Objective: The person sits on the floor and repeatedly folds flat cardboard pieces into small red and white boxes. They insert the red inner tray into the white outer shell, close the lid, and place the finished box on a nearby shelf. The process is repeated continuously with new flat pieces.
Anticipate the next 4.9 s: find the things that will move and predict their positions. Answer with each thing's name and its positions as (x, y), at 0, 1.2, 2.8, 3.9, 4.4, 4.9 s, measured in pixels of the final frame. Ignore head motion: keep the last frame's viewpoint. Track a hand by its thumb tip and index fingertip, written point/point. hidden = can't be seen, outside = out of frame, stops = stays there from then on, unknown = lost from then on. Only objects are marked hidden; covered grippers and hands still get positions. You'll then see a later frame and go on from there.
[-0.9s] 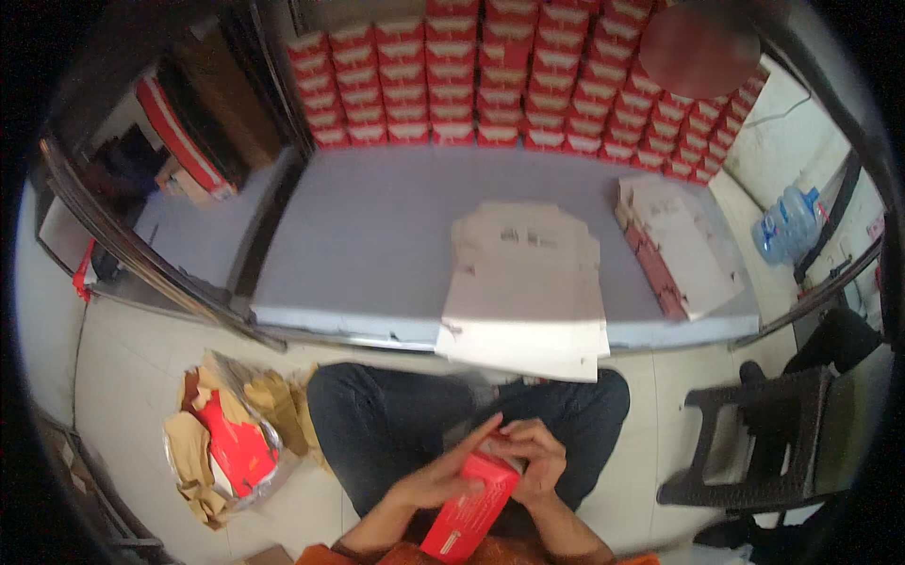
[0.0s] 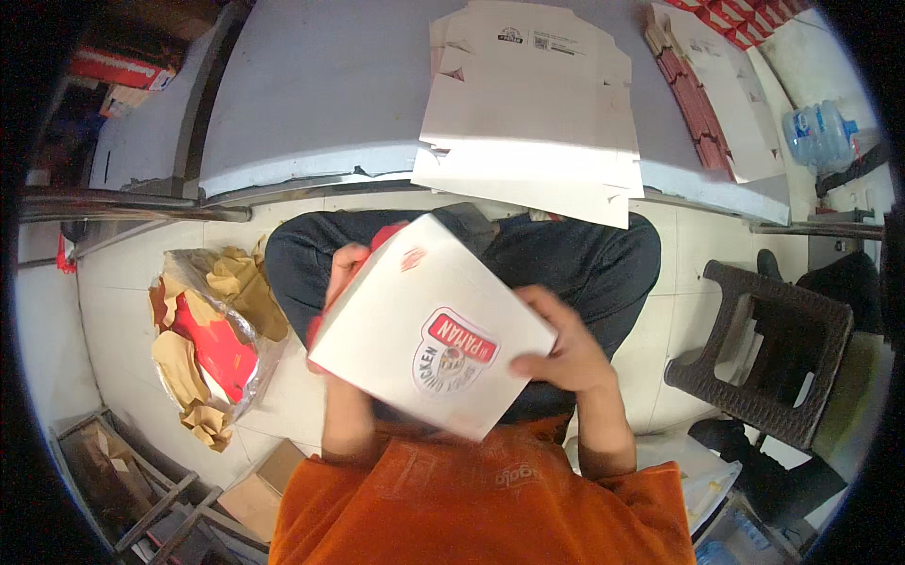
red and white cardboard box blank: (529, 113) (529, 113) (518, 32) (525, 250) (515, 254) (540, 269)
left hand: (333, 373)/(382, 245) (365, 274)/(420, 273) (593, 103)/(596, 99) (474, 298)/(456, 317) (448, 387)/(453, 341) (516, 348)/(516, 345)

